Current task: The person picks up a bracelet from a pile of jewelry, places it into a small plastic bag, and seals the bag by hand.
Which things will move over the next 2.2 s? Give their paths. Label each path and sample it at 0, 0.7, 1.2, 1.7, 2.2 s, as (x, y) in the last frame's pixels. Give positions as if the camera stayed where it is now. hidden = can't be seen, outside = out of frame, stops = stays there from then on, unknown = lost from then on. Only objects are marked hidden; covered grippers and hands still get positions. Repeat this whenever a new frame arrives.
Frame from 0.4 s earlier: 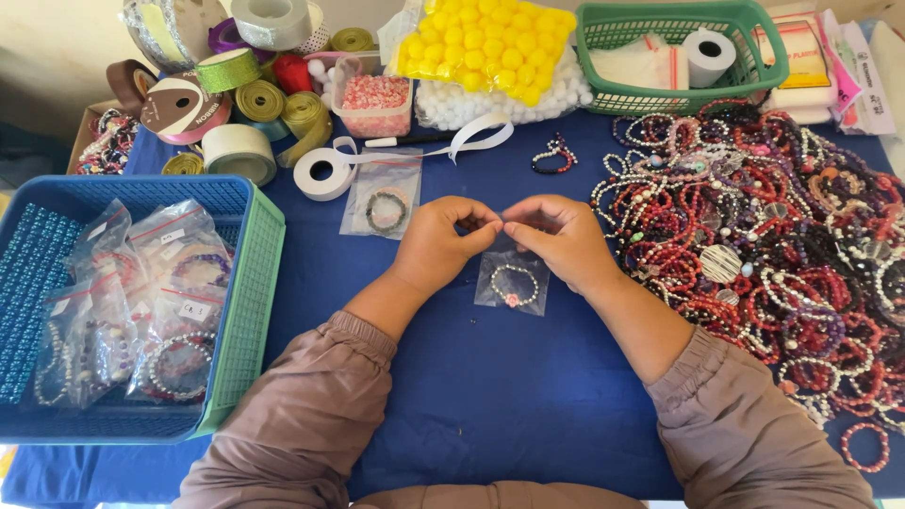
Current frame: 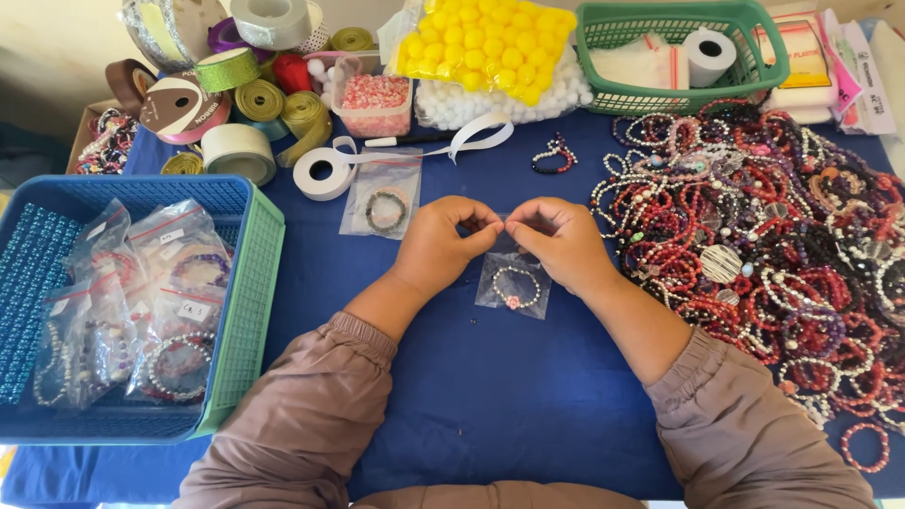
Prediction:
small clear plastic bag with a pearl bracelet with pink flower charm: (515, 273) (515, 273) (507, 264) (500, 263) (492, 260)

